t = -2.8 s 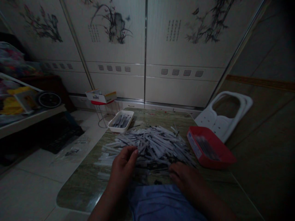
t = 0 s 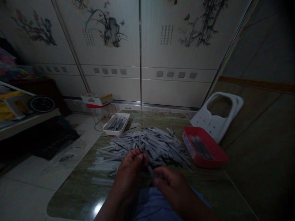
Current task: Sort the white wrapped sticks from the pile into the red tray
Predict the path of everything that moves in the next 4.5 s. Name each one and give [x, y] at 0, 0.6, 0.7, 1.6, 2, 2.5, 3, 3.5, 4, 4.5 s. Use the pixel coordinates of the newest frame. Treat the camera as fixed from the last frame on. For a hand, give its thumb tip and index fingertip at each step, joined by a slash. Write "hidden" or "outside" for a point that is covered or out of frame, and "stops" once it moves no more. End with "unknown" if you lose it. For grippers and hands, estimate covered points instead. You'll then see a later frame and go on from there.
translucent white stick tube: [151, 172] [154, 169] [154, 169] [159, 164] [167, 162] [168, 162] [161, 166] [160, 167] [159, 166] [160, 169]
left hand: [144, 155]/[141, 153] [150, 158]/[150, 159] [151, 159]/[151, 160] [149, 165]/[151, 164] [149, 182]/[153, 184] [155, 179]/[158, 179] [154, 168]/[152, 167] [154, 170]/[152, 169] [154, 168]/[153, 171] [155, 167]/[156, 163]
right hand: [156, 180]/[150, 177] [158, 177]/[152, 174] [158, 177]/[153, 174] [166, 169]/[163, 164] [170, 166]/[167, 161] [172, 166]/[167, 160] [170, 173]/[162, 169] [168, 175]/[160, 172] [168, 175]/[162, 171] [168, 174]/[165, 176]

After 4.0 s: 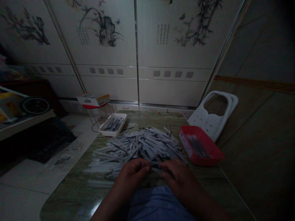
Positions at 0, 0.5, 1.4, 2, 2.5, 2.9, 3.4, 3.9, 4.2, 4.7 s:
translucent white stick tube: [156, 166] [156, 169] [155, 168] [153, 173] [153, 179] [164, 187] [165, 185] [162, 184] [161, 180] [163, 181]
left hand: [151, 168]/[150, 171] [151, 167]/[152, 164] [149, 161]/[150, 167] [147, 163]/[152, 167] [153, 166]/[158, 171] [165, 185]/[167, 196] [166, 188]/[163, 195] [166, 190]/[161, 197] [164, 188]/[160, 194] [166, 186]/[164, 193]
right hand: [165, 175]/[159, 171] [165, 174]/[162, 176] [160, 176]/[158, 173] [158, 178]/[157, 189] [156, 179]/[155, 186] [167, 173]/[160, 173] [166, 173]/[163, 178] [161, 174]/[167, 183] [163, 172]/[163, 182] [162, 173]/[167, 182]

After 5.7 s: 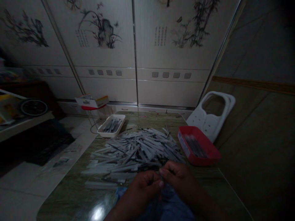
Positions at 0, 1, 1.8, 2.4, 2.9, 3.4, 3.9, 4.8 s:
translucent white stick tube: [160, 183] [126, 171] [108, 163] [117, 163] [125, 162] stops
left hand: [163, 181]/[160, 192] [122, 152]/[119, 145] [102, 153]/[99, 149] [108, 153]/[104, 149] [118, 153]/[112, 148] stops
right hand: [161, 171]/[165, 180] [163, 175]/[159, 175] [140, 189]/[138, 188] [143, 178]/[144, 182] [146, 177]/[146, 179] [145, 176]/[146, 179] [146, 177]/[146, 179] [149, 168]/[145, 162]

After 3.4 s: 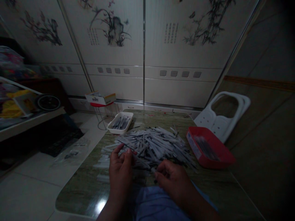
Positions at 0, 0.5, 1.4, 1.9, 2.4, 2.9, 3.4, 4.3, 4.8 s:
translucent white stick tube: [137, 160] [138, 160] [138, 158] [139, 158] [141, 159] [143, 158] [147, 159] [148, 160] [167, 153]
left hand: [132, 150]/[124, 145] [132, 150]/[124, 145] [130, 150]/[123, 144] [131, 149]/[123, 146] [132, 150]/[123, 146] [137, 151]/[128, 148] [140, 153]/[134, 150] [141, 154]/[134, 150] [149, 156]/[148, 154]
right hand: [157, 174]/[158, 177] [158, 175]/[158, 177] [161, 166]/[156, 160] [160, 168]/[161, 166] [157, 169]/[160, 166] [160, 161]/[161, 163] [163, 160]/[161, 161] [164, 162]/[162, 163] [174, 153]/[172, 152]

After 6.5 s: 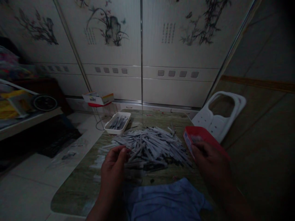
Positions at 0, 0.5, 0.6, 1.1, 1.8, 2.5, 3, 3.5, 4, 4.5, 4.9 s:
translucent white stick tube: hidden hidden hidden hidden hidden hidden hidden hidden [130, 157] [134, 156] [140, 157]
thin dark refill stick: hidden hidden hidden hidden [152, 163] [152, 160] [160, 154] [159, 154] [160, 156] [161, 158] [157, 159]
left hand: [126, 148]/[126, 148] [124, 154]/[123, 153] [123, 155]/[123, 155] [122, 155]/[122, 155] [148, 166]/[146, 164] [143, 155]/[144, 157] [132, 169]/[136, 168] [132, 173]/[136, 173] [131, 152]/[126, 144] [130, 154]/[127, 151] [134, 156]/[132, 156]
right hand: [193, 148]/[192, 146] [162, 179]/[158, 180] [162, 177]/[159, 179] [163, 174]/[161, 176] [162, 167]/[160, 170] [158, 162]/[156, 168] [172, 152]/[171, 157] [171, 151]/[170, 157] [170, 154]/[168, 158] [170, 156]/[167, 161] [165, 158]/[163, 163]

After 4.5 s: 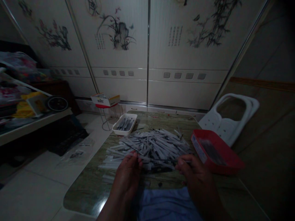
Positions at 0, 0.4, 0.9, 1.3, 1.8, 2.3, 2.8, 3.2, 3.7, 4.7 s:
translucent white stick tube: [142, 158] [149, 159] [149, 157] [149, 157] [152, 158] [155, 160] stops
thin dark refill stick: [171, 161] [166, 162] [162, 163] hidden hidden hidden hidden hidden hidden hidden
left hand: [138, 156]/[135, 153] [143, 157]/[140, 158] [143, 157]/[141, 157] [141, 158]/[139, 157] [144, 159]/[143, 158] [148, 159]/[147, 160] [148, 159]/[146, 160] [149, 159]/[147, 160] stops
right hand: [180, 160]/[177, 164] [175, 162]/[172, 166] [169, 169]/[166, 171] [164, 187]/[161, 190] [171, 164]/[170, 164] [170, 164]/[169, 164] [170, 164]/[168, 164] [170, 165]/[168, 165] [169, 165]/[167, 164] [169, 163]/[171, 173]

